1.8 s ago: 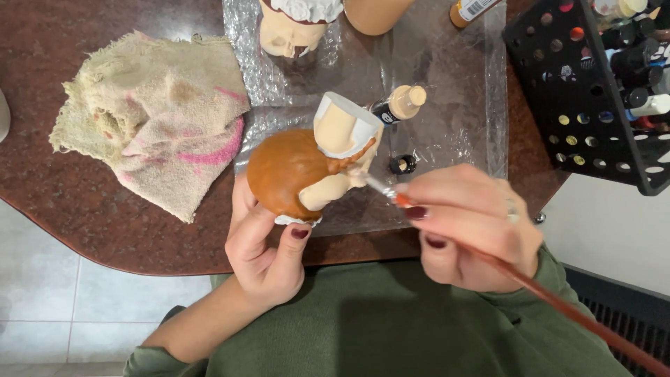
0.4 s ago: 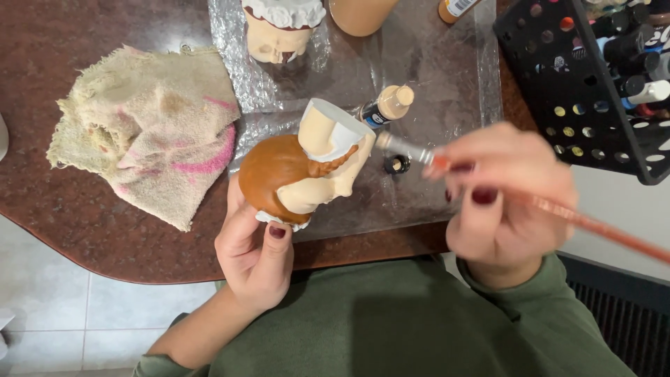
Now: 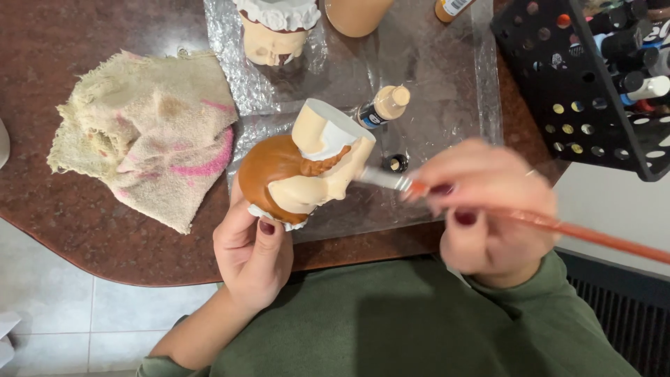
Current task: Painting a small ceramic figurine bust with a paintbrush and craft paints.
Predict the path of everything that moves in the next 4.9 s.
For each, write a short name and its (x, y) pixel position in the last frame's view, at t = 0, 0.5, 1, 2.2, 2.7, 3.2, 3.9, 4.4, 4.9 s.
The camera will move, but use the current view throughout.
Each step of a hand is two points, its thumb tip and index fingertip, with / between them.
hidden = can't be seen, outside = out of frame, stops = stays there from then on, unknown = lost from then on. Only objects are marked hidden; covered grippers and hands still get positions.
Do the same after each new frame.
ceramic bust with caramel-brown hair: (303, 168) (308, 169) (306, 169) (307, 173) (296, 178) (299, 183) (302, 186) (297, 189) (300, 199)
orange-handled paintbrush: (518, 216) (526, 196) (521, 230) (518, 212) (490, 269) (489, 271) (497, 264) (502, 265) (497, 271)
left hand: (272, 224)/(286, 199) (267, 221)/(281, 194) (255, 218)/(278, 188) (271, 227)/(288, 205) (283, 238)/(290, 206) (287, 245)/(294, 212) (297, 246)/(298, 219) (300, 248)/(296, 224) (309, 251)/(302, 235)
right hand: (460, 188)/(460, 181) (450, 210)/(439, 196) (457, 205)/(457, 196) (466, 195)/(462, 187) (411, 238)/(415, 213) (408, 240)/(423, 220) (417, 241)/(432, 219) (415, 263)/(424, 241) (409, 243)/(428, 229)

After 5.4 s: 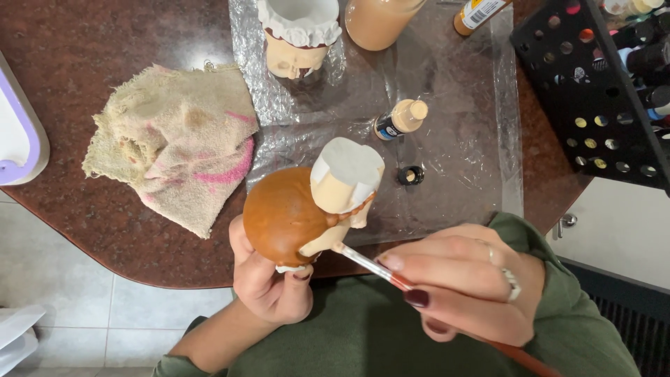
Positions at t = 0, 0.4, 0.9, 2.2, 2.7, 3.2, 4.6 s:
ceramic bust with caramel-brown hair: (308, 205) (307, 203) (308, 205) (310, 200) (310, 197) (314, 176) (327, 191)
orange-handled paintbrush: (461, 326) (496, 313) (474, 322) (515, 292) (505, 312) (579, 238) (507, 320)
left hand: (310, 262)/(305, 236) (309, 259)/(307, 241) (317, 263)/(310, 245) (310, 256)/(309, 227) (305, 252)/(300, 219) (263, 219)/(286, 182) (266, 216)/(294, 187)
right hand: (412, 306)/(435, 285) (450, 283)/(457, 271) (423, 284)/(438, 265) (466, 278)/(457, 265) (425, 289)/(437, 264) (562, 231)/(566, 221) (441, 281)/(435, 258)

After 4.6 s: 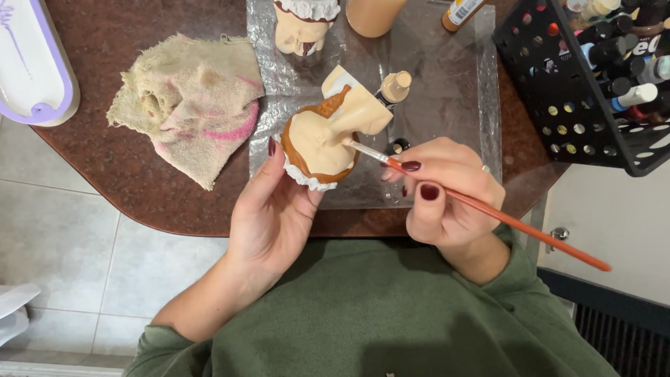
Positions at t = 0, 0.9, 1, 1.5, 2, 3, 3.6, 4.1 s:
orange-handled paintbrush: (476, 204) (521, 185) (515, 162) (469, 210) (485, 203) (469, 221) (463, 215) (519, 203)
right hand: (421, 178)/(416, 160) (455, 172)/(449, 165) (466, 160)/(455, 149) (417, 186)/(414, 167) (431, 183)/(428, 157) (419, 193)/(416, 170) (424, 188)/(415, 167) (479, 177)/(478, 157)

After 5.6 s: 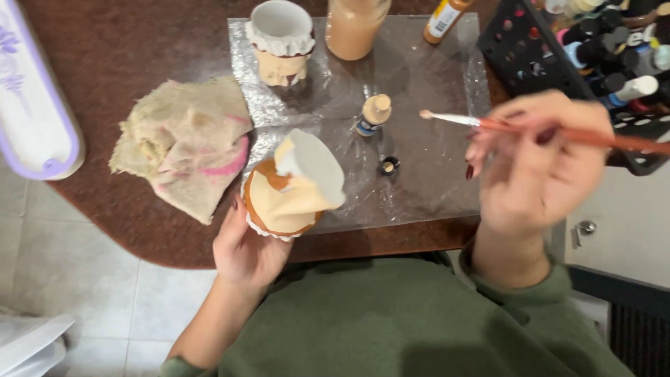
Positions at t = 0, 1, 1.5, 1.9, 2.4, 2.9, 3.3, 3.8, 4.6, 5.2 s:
ceramic bust with caramel-brown hair: (290, 188) (287, 189) (305, 200) (305, 197) (301, 195) (301, 195) (301, 192) (304, 191) stops
orange-handled paintbrush: (555, 134) (492, 56) (454, 168) (456, 154) (463, 143) (468, 157) (462, 164) (455, 174) (468, 224) (407, 233)
left hand: (236, 203)/(271, 170) (293, 231)/(288, 219) (307, 248)/(299, 233) (310, 237)/(301, 226) (317, 243)/(297, 222) (314, 243)/(298, 222) (312, 241)/(296, 215) (311, 241)/(297, 215) (318, 236)/(303, 220) (310, 237)/(303, 225)
right hand: (554, 125)/(545, 119) (470, 55)/(461, 61) (433, 172)/(435, 155) (421, 158)/(418, 147) (426, 153)/(419, 141) (424, 144)/(420, 141) (430, 174)/(442, 148) (414, 179)/(422, 156) (415, 185)/(423, 175) (367, 203)/(374, 194)

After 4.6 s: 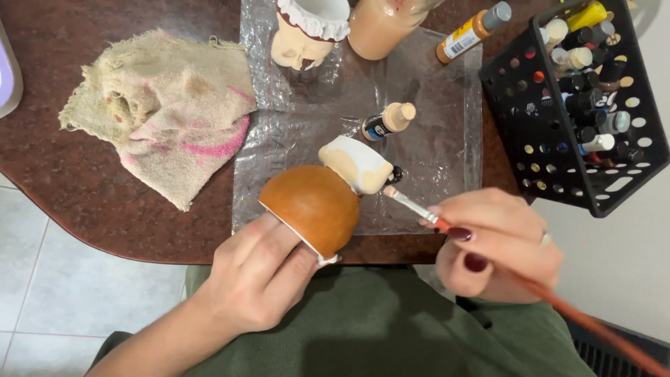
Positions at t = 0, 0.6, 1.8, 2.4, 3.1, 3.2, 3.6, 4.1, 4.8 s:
ceramic bust with caramel-brown hair: (322, 199) (320, 197) (321, 198) (320, 198) (319, 198) (320, 196) (319, 197) (297, 210) (325, 262)
orange-handled paintbrush: (523, 283) (456, 279) (525, 157) (531, 158) (532, 164) (522, 179) (542, 143) (564, 150) (554, 207)
left hand: (322, 252)/(313, 234) (312, 252)/(311, 238) (316, 253)/(313, 238) (324, 254)/(315, 229) (308, 249)/(310, 219) (310, 248)/(308, 218) (306, 245)/(308, 224) (279, 266)/(279, 248) (283, 281)/(314, 294)
right hand: (466, 227)/(476, 219) (405, 234)/(426, 229) (491, 149)/(474, 151) (489, 156)/(473, 152) (494, 160)/(481, 158) (482, 170)/(471, 167) (521, 139)/(510, 138) (564, 152)/(549, 136) (555, 209)/(542, 188)

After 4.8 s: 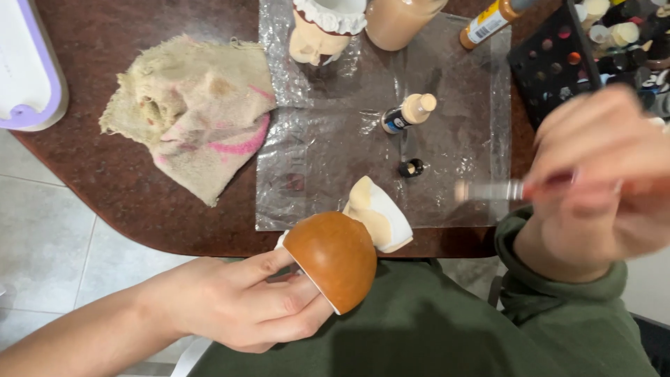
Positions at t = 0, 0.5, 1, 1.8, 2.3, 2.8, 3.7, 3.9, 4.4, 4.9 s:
ceramic bust with caramel-brown hair: (343, 249) (343, 255) (341, 250) (352, 251) (351, 251) (349, 241) (347, 241) (347, 241) (329, 206) (321, 205)
orange-handled paintbrush: (581, 188) (588, 68) (568, 67) (507, 118) (504, 123) (524, 180) (510, 185) (509, 183) (559, 96) (555, 82)
left hand: (304, 267)/(333, 280) (301, 294)/(330, 288) (298, 293)/(336, 276) (298, 307)/(338, 286) (305, 296)/(337, 284) (310, 297)/(328, 264) (327, 298)/(331, 262) (327, 298)/(327, 263) (300, 252)/(311, 227) (287, 250)/(307, 224)
right hand: (582, 190)/(569, 169) (484, 86)/(479, 88) (488, 82)/(479, 85) (439, 192)/(423, 193) (430, 202)/(419, 202) (421, 235)/(428, 209) (407, 231)/(414, 212) (412, 227)/(413, 210) (564, 95)/(548, 87) (544, 82)/(528, 82)

